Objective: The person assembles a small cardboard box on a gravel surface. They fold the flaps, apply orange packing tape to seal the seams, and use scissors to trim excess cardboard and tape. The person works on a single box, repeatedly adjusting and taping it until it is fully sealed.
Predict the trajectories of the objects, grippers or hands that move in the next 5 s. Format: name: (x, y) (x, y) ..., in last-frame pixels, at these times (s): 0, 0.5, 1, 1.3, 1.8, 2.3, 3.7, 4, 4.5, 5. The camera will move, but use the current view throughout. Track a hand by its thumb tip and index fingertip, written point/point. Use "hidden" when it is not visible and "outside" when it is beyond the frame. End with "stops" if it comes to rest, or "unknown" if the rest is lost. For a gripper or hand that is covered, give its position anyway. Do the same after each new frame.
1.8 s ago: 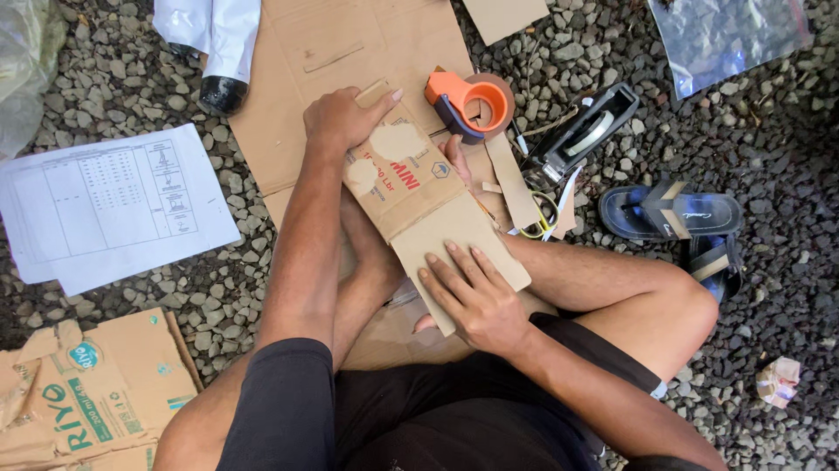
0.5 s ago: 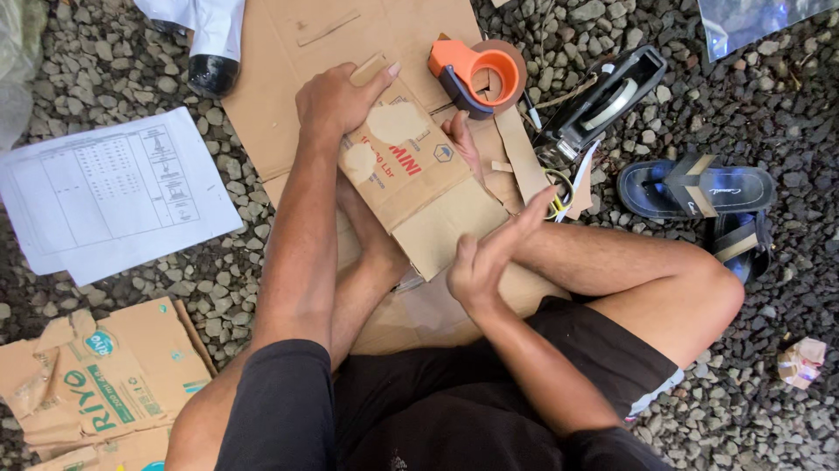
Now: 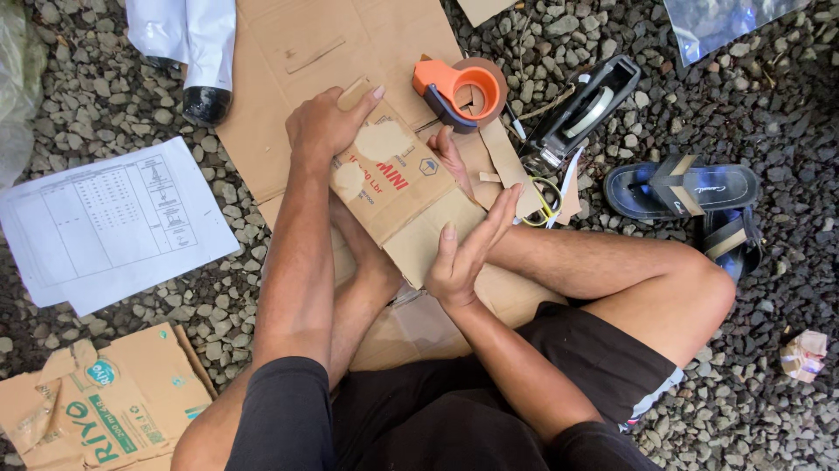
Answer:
small cardboard box with red print: (400, 183) (402, 186) (393, 153) (373, 143) (374, 146) (336, 147) (305, 134) (315, 146) (302, 111) (312, 111)
plain cardboard piece with angled corner: (482, 9) (482, 9) (482, 9) (482, 9) (482, 9) (482, 9) (482, 9) outside outside hidden
left hand: (382, 95)/(346, 100) (380, 92)/(349, 100) (354, 113)/(358, 104) (320, 141)/(332, 103) (310, 154)/(310, 103) (372, 206)/(263, 179) (336, 190)/(265, 161) (346, 201)/(315, 175) (328, 165)/(225, 114) (356, 171)/(252, 130)
right hand: (449, 226)/(510, 191) (431, 288)/(511, 216) (379, 236)/(446, 96) (378, 156)/(421, 48) (419, 120)/(426, 74) outside/(491, 2) (468, 5)/outside outside outside outside

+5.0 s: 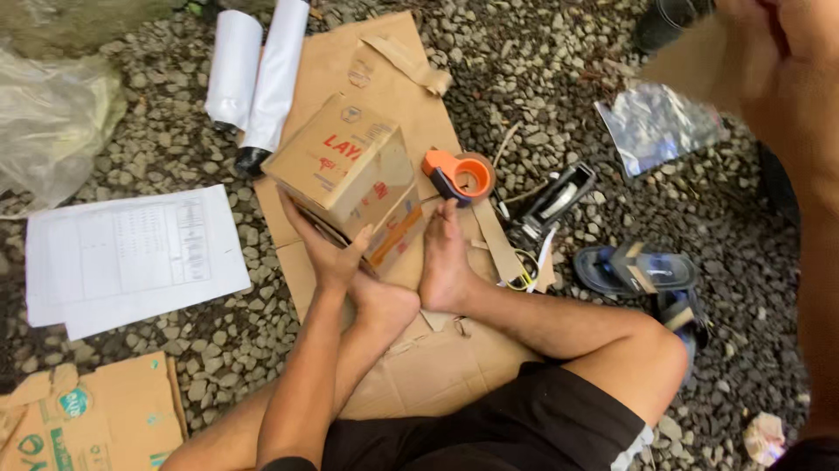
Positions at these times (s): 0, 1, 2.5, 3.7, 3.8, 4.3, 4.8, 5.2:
small cardboard box with red print: (345, 181) (392, 217) (392, 229) (396, 232) (396, 235) (398, 318) (413, 302) (365, 243)
plain cardboard piece with angled corner: (695, 63) (373, 140) (370, 146) (380, 152) (380, 153) (462, 294) (473, 276) (463, 231)
left hand: (373, 230)/(293, 190) (406, 219)/(329, 154) (395, 212)/(319, 151) (381, 221)/(320, 144) (383, 222)/(321, 145) (419, 369)/(410, 303) (429, 347)/(434, 276) (425, 284)/(467, 267)
right hand: (692, 17)/(689, 17) (340, 137)/(330, 70) (381, 209)/(360, 120) (409, 218)/(417, 184) (409, 219)/(415, 187) (513, 296)/(488, 216) (507, 283)/(502, 216) (491, 255)/(480, 229)

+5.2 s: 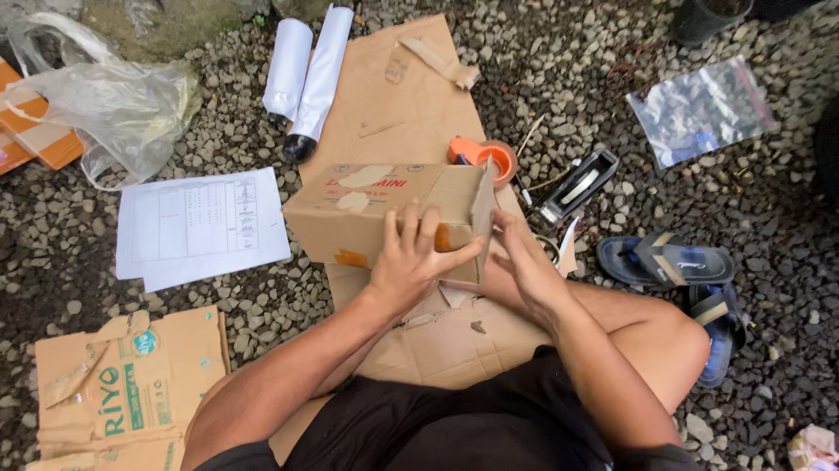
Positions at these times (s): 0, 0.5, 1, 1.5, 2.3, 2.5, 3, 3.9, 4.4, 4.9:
small cardboard box with red print: (387, 216) (369, 209) (387, 170) (388, 166) (429, 257) (436, 259) (435, 243) (411, 217) (415, 222) (421, 225)
plain cardboard piece with angled corner: (480, 209) (449, 215) (426, 223) (402, 232) (386, 144) (407, 171) (411, 172) (381, 156) (395, 161) (430, 159)
left hand: (442, 258)/(479, 240) (446, 266)/(459, 245) (430, 245)/(439, 220) (416, 245)/(428, 216) (365, 179)/(310, 87) (388, 201)/(339, 132) (390, 178)/(364, 148) (364, 164)/(351, 139) (376, 182)/(345, 137) (395, 224)/(386, 139)
right hand: (505, 231)/(498, 209) (463, 238)/(463, 213) (383, 239)/(417, 152) (396, 247)/(461, 164) (491, 240)/(511, 181) (446, 230)/(465, 172) (430, 176)/(434, 167) (403, 157)/(414, 141) (418, 161)/(430, 133) (440, 222)/(490, 126)

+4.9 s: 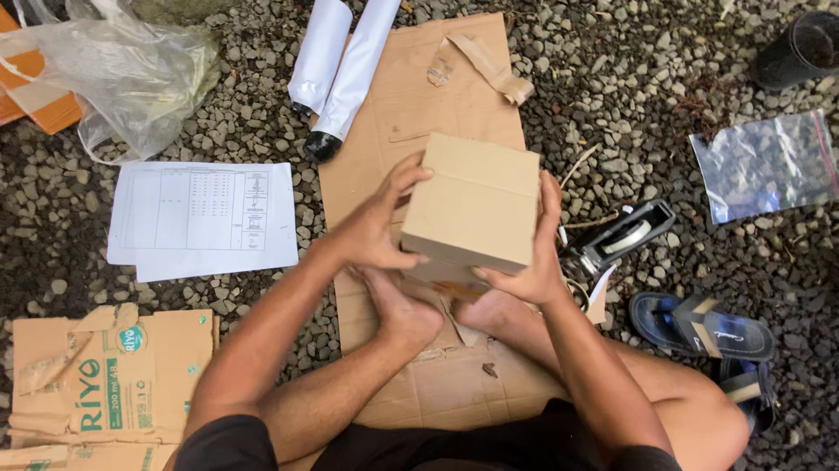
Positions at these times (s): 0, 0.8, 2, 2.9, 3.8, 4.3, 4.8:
small cardboard box with red print: (452, 272) (460, 276) (493, 295) (513, 281) (503, 279) (500, 283) (489, 295)
plain cardboard piece with angled corner: (473, 200) (445, 196) (430, 215) (442, 215) (444, 222) stops
yellow-handled scissors: (577, 293) (577, 293) (548, 305) (583, 324) (512, 275) (512, 274) (505, 263)
left hand: (421, 264)/(428, 172) (462, 270)/(419, 169) (442, 278)/(413, 185) (454, 273)/(433, 187) (458, 278)/(425, 198) (463, 279)/(427, 201) (463, 279)/(430, 202)
right hand: (473, 271)/(550, 174) (404, 267)/(488, 220) (544, 310)/(563, 301) (584, 340)/(598, 326) (492, 304)/(499, 295) (488, 289)/(513, 302) (477, 274)/(505, 298)

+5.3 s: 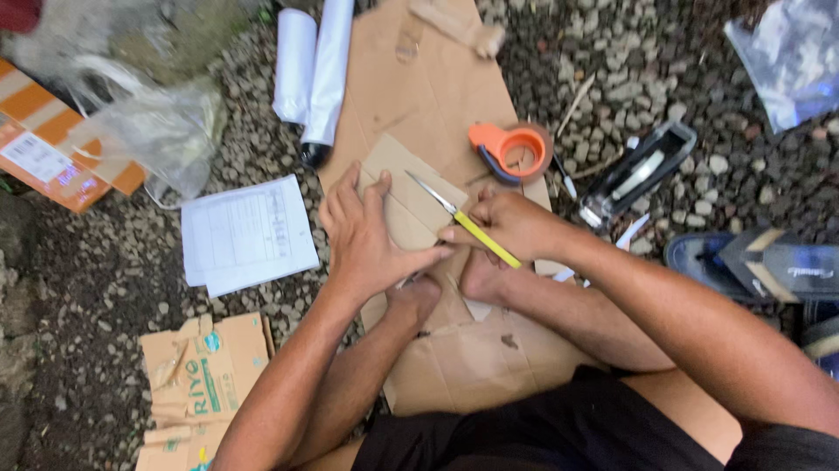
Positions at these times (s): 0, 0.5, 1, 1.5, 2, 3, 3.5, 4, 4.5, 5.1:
small cardboard box with red print: (380, 344) outside stops
plain cardboard piece with angled corner: (412, 196) (415, 216) (427, 287) (459, 318) (491, 98) (576, 197) (578, 201) (590, 218) (593, 238) (496, 134)
yellow-handled scissors: (463, 218) (495, 243) (533, 318) (568, 334) (633, 272) (578, 423) (565, 419) (553, 425) (552, 424) (672, 399)
left hand: (442, 253)/(382, 175) (383, 195)/(370, 177) (385, 253)/(386, 247) (407, 309)/(414, 276) (440, 234)/(429, 199) (416, 245)/(415, 238) (425, 256)/(426, 245) (440, 272)/(441, 257) (449, 286)/(446, 274) (409, 260)/(425, 227)
right hand: (446, 237)/(482, 246) (480, 264)/(511, 254) (524, 356)/(540, 318) (541, 360)/(568, 300) (584, 242)/(578, 233) (561, 439)/(542, 333) (536, 429)/(565, 376) (524, 438)/(564, 404) (530, 439)/(566, 413) (560, 358)/(618, 332)

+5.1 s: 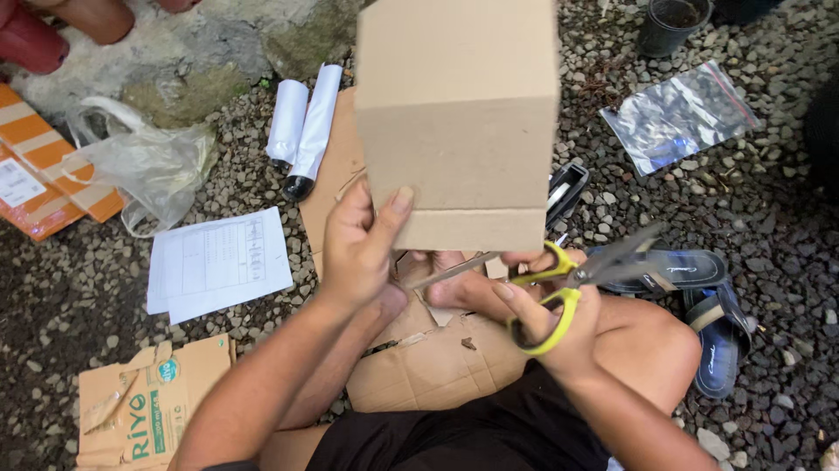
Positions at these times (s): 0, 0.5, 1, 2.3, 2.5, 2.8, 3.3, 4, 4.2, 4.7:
small cardboard box with red print: (366, 256) (366, 256) (366, 256) (283, 186) (299, 192) (339, 198) (329, 195) (379, 319) (374, 313) (333, 199)
plain cardboard piece with angled corner: (456, 124) (399, 141) (396, 129) (394, 190) (376, 197) (385, 208) (340, 172) (409, 279) (406, 273) (404, 200)
yellow-handled scissors: (566, 283) (551, 272) (585, 239) (522, 267) stops
narrow cardboard strip: (452, 271) (477, 272) (523, 255) stops
left hand: (405, 200)/(414, 186) (432, 250)/(417, 229) (372, 205)/(376, 189) (396, 270)/(336, 180) (398, 265)/(343, 185) (394, 278)/(339, 189) (332, 232)/(311, 165) (343, 310)/(370, 264) (344, 303)/(363, 268) (335, 198)/(369, 174)
right hand: (502, 292)/(537, 269) (496, 255)/(533, 249) (572, 244)/(603, 237) (406, 245)/(368, 219) (414, 244)/(391, 201) (406, 257)/(420, 209) (404, 234)/(401, 204) (442, 328)/(438, 281) (441, 322)/(438, 269) (418, 250)/(441, 180)

